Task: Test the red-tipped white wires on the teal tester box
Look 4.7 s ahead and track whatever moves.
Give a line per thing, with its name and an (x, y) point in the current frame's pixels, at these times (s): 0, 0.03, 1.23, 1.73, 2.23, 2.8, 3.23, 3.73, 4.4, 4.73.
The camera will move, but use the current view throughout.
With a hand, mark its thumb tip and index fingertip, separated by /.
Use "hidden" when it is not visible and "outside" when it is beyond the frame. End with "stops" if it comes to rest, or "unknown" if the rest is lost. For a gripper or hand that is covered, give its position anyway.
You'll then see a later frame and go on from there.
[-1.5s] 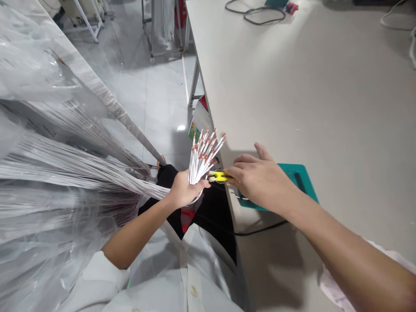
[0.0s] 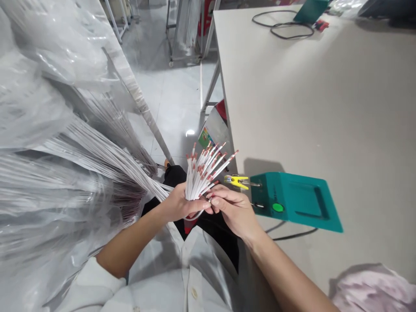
bundle of red-tipped white wires: (202, 176) (201, 176) (191, 165) (190, 168) (181, 166) (198, 173) (206, 181) (192, 174) (188, 176) (184, 173)
left hand: (212, 204)/(212, 198) (211, 205)/(211, 198) (206, 184)/(202, 183) (205, 186)/(203, 185) (198, 180)/(195, 184) (204, 191)/(202, 193) (207, 205)/(205, 206) (206, 197)/(206, 202) (203, 192)/(204, 201) (201, 189)/(200, 198)
right hand: (211, 199)/(207, 196) (211, 199)/(208, 198) (191, 200)/(191, 207) (208, 190)/(205, 186) (206, 191)/(203, 193) (216, 190)/(211, 187) (210, 203)/(208, 203) (207, 195)/(205, 196) (209, 197)/(203, 195) (212, 194)/(206, 188)

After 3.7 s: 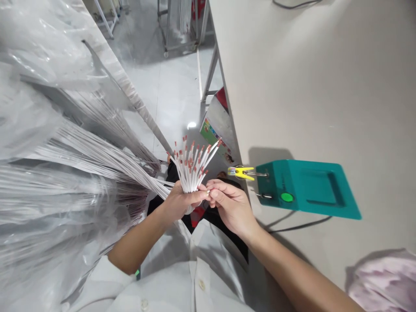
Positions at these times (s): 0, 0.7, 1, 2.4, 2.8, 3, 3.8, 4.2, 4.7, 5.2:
bundle of red-tipped white wires: (193, 170) (189, 172) (184, 169) (209, 175) (212, 159) (214, 155) (222, 156) (212, 159) (207, 169) (201, 162)
left hand: (209, 193)/(209, 197) (206, 188)/(207, 196) (203, 184)/(204, 193) (216, 196)/(211, 194) (224, 182)/(222, 168) (229, 177)/(226, 163) (233, 177)/(228, 171) (227, 180)/(222, 170) (220, 196)/(225, 194) (215, 184)/(212, 178)
right hand: (210, 191)/(208, 192) (212, 192)/(206, 190) (215, 189)/(208, 183) (228, 192)/(224, 191) (255, 173)/(251, 167) (258, 171)/(255, 175) (250, 176)/(246, 161) (246, 180)/(245, 163) (219, 188)/(214, 192) (221, 187)/(218, 176)

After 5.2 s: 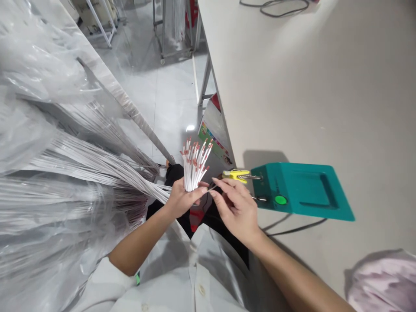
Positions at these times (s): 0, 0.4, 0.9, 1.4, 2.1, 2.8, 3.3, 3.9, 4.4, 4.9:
bundle of red-tipped white wires: (194, 167) (207, 173) (184, 165) (202, 174) (193, 174) (190, 178) (189, 178) (199, 180) (187, 177) (188, 180)
left hand: (208, 189)/(207, 183) (213, 197)/(209, 192) (200, 182)/(200, 184) (207, 195)/(207, 194) (203, 189)/(203, 186) (202, 192)/(203, 195) (201, 192)/(202, 194) (204, 197)/(199, 205) (199, 192)/(198, 193) (204, 200)/(202, 202)
right hand: (215, 192)/(211, 181) (208, 189)/(208, 195) (212, 189)/(212, 194) (214, 191)/(208, 189) (210, 188)/(207, 192) (210, 189)/(208, 196) (212, 192)/(208, 188) (210, 201)/(203, 199) (216, 193)/(209, 189) (204, 198)/(203, 198)

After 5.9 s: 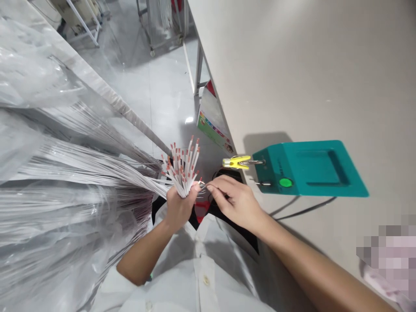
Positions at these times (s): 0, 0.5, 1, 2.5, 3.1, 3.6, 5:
bundle of red-tipped white wires: (184, 172) (194, 178) (194, 183) (216, 147) (210, 149) (199, 157) (172, 156)
left hand: (197, 185)/(199, 186) (202, 189)/(203, 185) (203, 192)/(201, 189) (222, 168)/(220, 159) (218, 169)/(216, 162) (217, 180)/(216, 187) (192, 165)/(196, 170)
right hand: (212, 188)/(205, 189) (208, 187)/(207, 196) (208, 185)/(206, 191) (258, 160)/(253, 166) (238, 172)/(236, 147) (220, 183)/(210, 176) (212, 178)/(210, 187)

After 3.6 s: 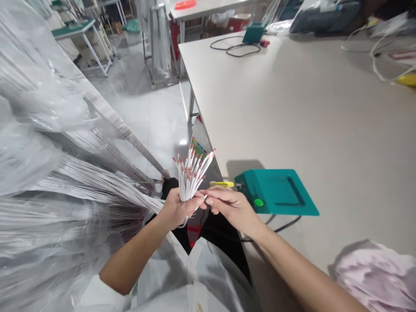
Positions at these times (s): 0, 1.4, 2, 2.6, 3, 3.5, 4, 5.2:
bundle of red-tipped white wires: (191, 177) (168, 175) (193, 183) (185, 181) (192, 185) (180, 181) (183, 185) (181, 185)
left hand: (205, 198)/(204, 204) (185, 184)/(188, 189) (200, 197)/(201, 199) (199, 197)/(198, 207) (202, 203)/(198, 213) (198, 200)/(196, 203) (200, 200)/(201, 207) (197, 199)/(199, 206)
right hand: (208, 200)/(200, 194) (202, 196)/(200, 204) (205, 195)/(200, 195) (204, 195)/(201, 199) (205, 204)/(199, 202) (200, 200)/(197, 199) (206, 199)/(202, 199) (203, 197)/(198, 197)

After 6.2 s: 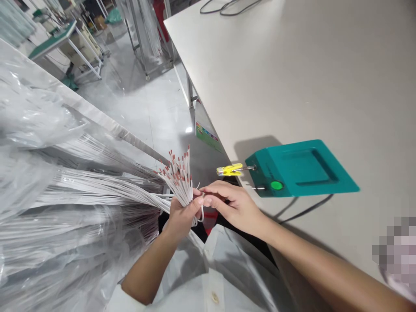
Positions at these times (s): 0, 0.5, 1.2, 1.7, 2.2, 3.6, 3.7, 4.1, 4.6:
bundle of red-tipped white wires: (180, 180) (187, 170) (202, 159) (207, 160) (193, 165) (165, 177) (173, 179) (181, 179) (200, 178)
left hand: (201, 197)/(199, 195) (205, 187)/(205, 177) (219, 175)/(215, 165) (219, 178)/(216, 167) (210, 180)/(207, 168) (187, 184)/(190, 182) (193, 186)/(196, 183) (196, 188)/(200, 184) (206, 195)/(206, 206)
right hand: (208, 195)/(202, 196) (233, 181)/(227, 170) (245, 166)/(244, 173) (238, 173)/(232, 160) (227, 182)/(223, 169) (213, 190)/(212, 196) (211, 192)/(209, 196) (213, 191)/(208, 191) (209, 193)/(208, 192)

